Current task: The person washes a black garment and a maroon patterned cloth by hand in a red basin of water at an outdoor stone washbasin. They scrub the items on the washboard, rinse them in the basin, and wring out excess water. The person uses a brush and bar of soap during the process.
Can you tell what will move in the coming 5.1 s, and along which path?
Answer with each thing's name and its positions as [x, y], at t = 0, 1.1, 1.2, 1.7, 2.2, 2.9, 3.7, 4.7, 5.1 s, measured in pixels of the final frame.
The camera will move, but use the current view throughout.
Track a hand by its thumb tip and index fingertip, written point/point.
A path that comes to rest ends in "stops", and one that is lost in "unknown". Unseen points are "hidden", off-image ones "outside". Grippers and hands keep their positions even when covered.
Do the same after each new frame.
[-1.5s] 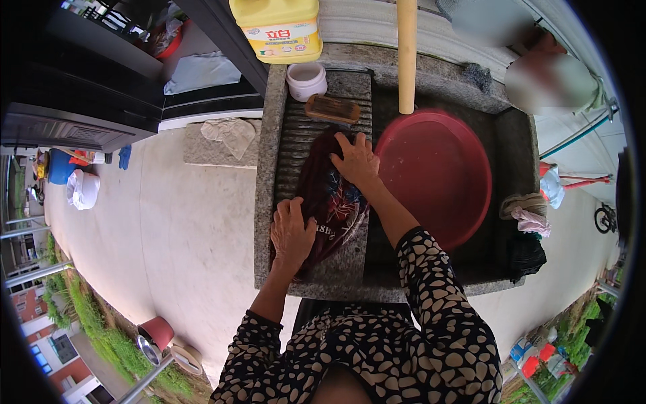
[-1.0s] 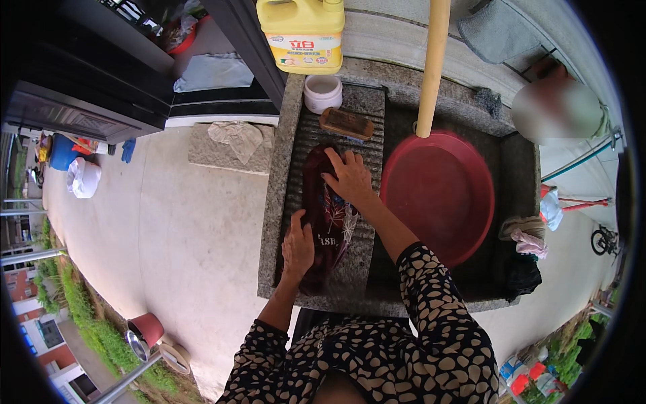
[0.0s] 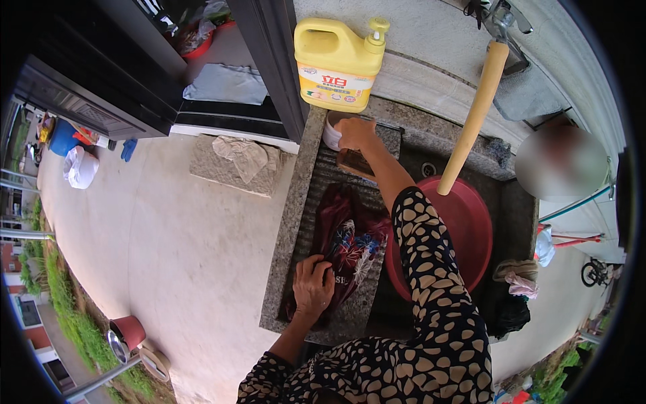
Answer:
wooden scrub brush: [355, 168] [355, 168] [355, 168] [355, 168] [355, 168] [359, 163] [387, 165] stops
small white plastic jar: [335, 131] [341, 132] [341, 132] [341, 132] [341, 132] [341, 132] [337, 141] [342, 155] [342, 155]
left hand: [328, 272]/[327, 265] [336, 305]/[340, 286] [333, 305]/[336, 289] [334, 299]/[335, 283] [335, 300]/[335, 293] [337, 309]/[336, 302] stops
right hand: [343, 144]/[343, 140] [354, 209]/[357, 200] [313, 255]/[312, 244] [330, 285]/[330, 258] [332, 288]/[333, 265] [362, 180]/[365, 161] [338, 153]/[337, 147] [354, 224]/[355, 224] [357, 237]/[361, 221]

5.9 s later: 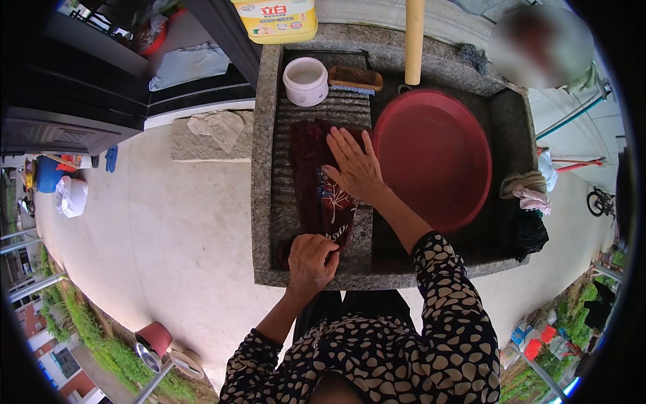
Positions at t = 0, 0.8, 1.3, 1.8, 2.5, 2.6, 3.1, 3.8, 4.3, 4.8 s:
left hand: [335, 253]/[333, 247] [314, 251]/[293, 238] [324, 245]/[305, 232] [325, 258]/[338, 247] [333, 261]/[339, 247] [334, 258]/[340, 247] [335, 254]/[335, 240] [325, 237]/[311, 226] [320, 216]/[308, 211] [294, 217]/[291, 219]
right hand: [326, 169]/[331, 139] [295, 232]/[285, 212] [310, 151]/[312, 124] [368, 120]/[368, 113] [307, 221]/[305, 189] [316, 206]/[311, 176] [341, 208]/[336, 186] [324, 158]/[326, 152] [337, 129]/[341, 112] [336, 103]/[342, 92]

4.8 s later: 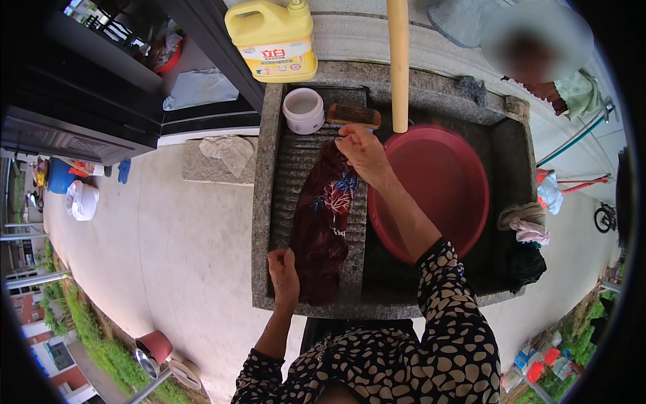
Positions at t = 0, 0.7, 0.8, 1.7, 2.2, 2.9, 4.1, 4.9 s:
maroon patterned cloth: [323, 220] [325, 209] [330, 208] [337, 232] [338, 232] [338, 235] [336, 246] [334, 222]
wooden scrub brush: [353, 116] [426, 189] [425, 191] [344, 170] [332, 174] [350, 153] [315, 198] [312, 232]
left hand: [294, 248]/[291, 250] [341, 266]/[339, 253] [345, 269]/[345, 253] [348, 297]/[354, 277] [347, 304]/[356, 284] [332, 266]/[329, 249] [318, 236]/[313, 236] [288, 241]/[288, 235]
right hand: [337, 144]/[344, 132] [417, 188]/[436, 179] [417, 189]/[428, 181] [331, 184]/[328, 161] [320, 187]/[315, 166] [344, 136]/[349, 126] [305, 221]/[295, 201] [310, 233]/[304, 208]

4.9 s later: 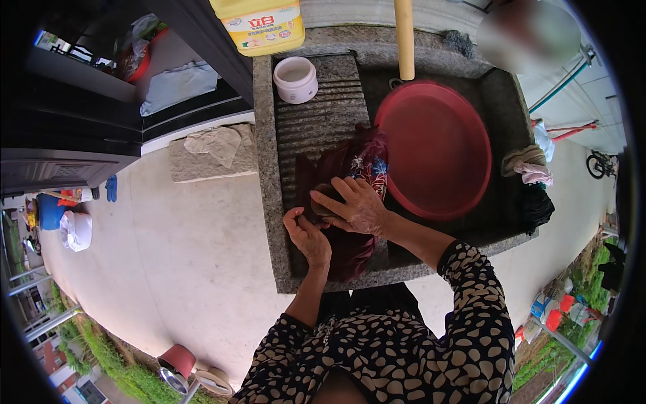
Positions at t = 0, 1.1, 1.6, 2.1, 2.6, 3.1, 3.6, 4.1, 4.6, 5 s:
maroon patterned cloth: [348, 187] [346, 192] [344, 195] [348, 198] [337, 173] [334, 188] [336, 203] [340, 191] stops
wooden scrub brush: [328, 200] [380, 114] [363, 101] [397, 129] [416, 122] [379, 123] [385, 116] [365, 115] [381, 112] [369, 109]
left hand: [303, 215]/[302, 208] [356, 256]/[351, 248] [355, 250]/[351, 242] [326, 190]/[320, 180] [355, 192]/[348, 177] [351, 248]/[328, 234] [306, 240]/[303, 233] [343, 238]/[335, 231] [348, 241]/[340, 240] [350, 243]/[343, 241]
right hand: [326, 202]/[317, 175] [359, 123]/[363, 102] [337, 117]/[342, 94] [383, 119]/[386, 111] [409, 104]/[398, 94] [360, 110]/[365, 97] [371, 99]/[380, 84] [346, 127]/[351, 102] [362, 116]/[369, 97] [357, 115]/[362, 95]

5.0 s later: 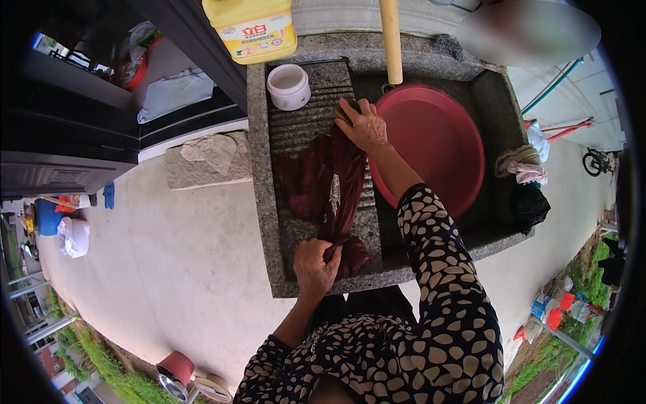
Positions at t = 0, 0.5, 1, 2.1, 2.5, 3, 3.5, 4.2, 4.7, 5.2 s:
maroon patterned cloth: [329, 197] [327, 195] [328, 203] [328, 200] [336, 212] [337, 194] [326, 206] [341, 240] [342, 227] [333, 176]
wooden scrub brush: [349, 115] [347, 119] [312, 121] [334, 148] [420, 170] [454, 161] stops
left hand: [339, 248]/[331, 246] [353, 265]/[348, 261] [358, 276]/[358, 268] [335, 233]/[320, 220] [341, 158]/[321, 146] [327, 147]/[317, 143] [311, 139]/[305, 141] [334, 182]/[326, 186] [337, 177]/[329, 181] [332, 146]/[297, 129]
right hand: [340, 121]/[343, 102] [340, 126]/[342, 105] [305, 127]/[306, 107] [322, 165]/[320, 138] [415, 169]/[417, 155] [344, 129]/[346, 134] [314, 124]/[323, 134] [329, 180]/[333, 191] [327, 169]/[333, 177] [393, 154]/[393, 155]

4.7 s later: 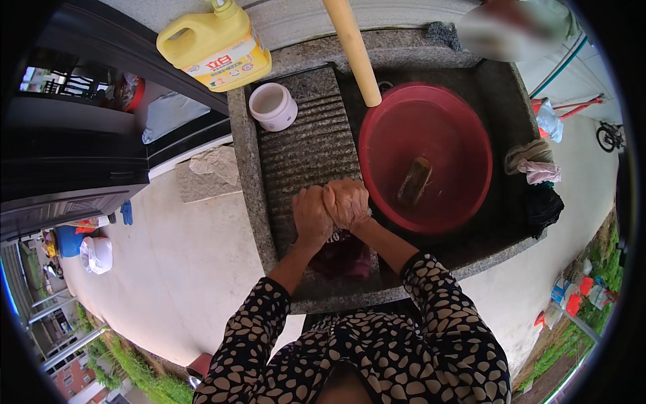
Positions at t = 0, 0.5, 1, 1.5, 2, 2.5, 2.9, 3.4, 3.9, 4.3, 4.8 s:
maroon patterned cloth: [339, 247] [327, 196] [327, 213] [324, 210] [328, 217] [331, 219] [328, 221] [319, 208] [327, 205] [327, 228] [333, 232]
left hand: [332, 196]/[325, 199] [323, 166]/[286, 152] [323, 221]/[307, 207] [301, 181]/[279, 177] [295, 176]/[295, 173] [301, 159]/[296, 167] [310, 164]/[305, 171] [319, 167]/[309, 168] [328, 173]/[313, 174] [332, 204]/[318, 203] [333, 207]/[322, 217]
right hand: [321, 189]/[329, 194] [396, 156]/[396, 156] [392, 141]/[378, 154] [419, 139]/[409, 142] [315, 143]/[317, 141] [306, 152]/[315, 152] [315, 164]/[322, 165] [313, 173]/[321, 172] [320, 175]/[329, 177] [322, 203]/[333, 207] [329, 208]/[335, 211]

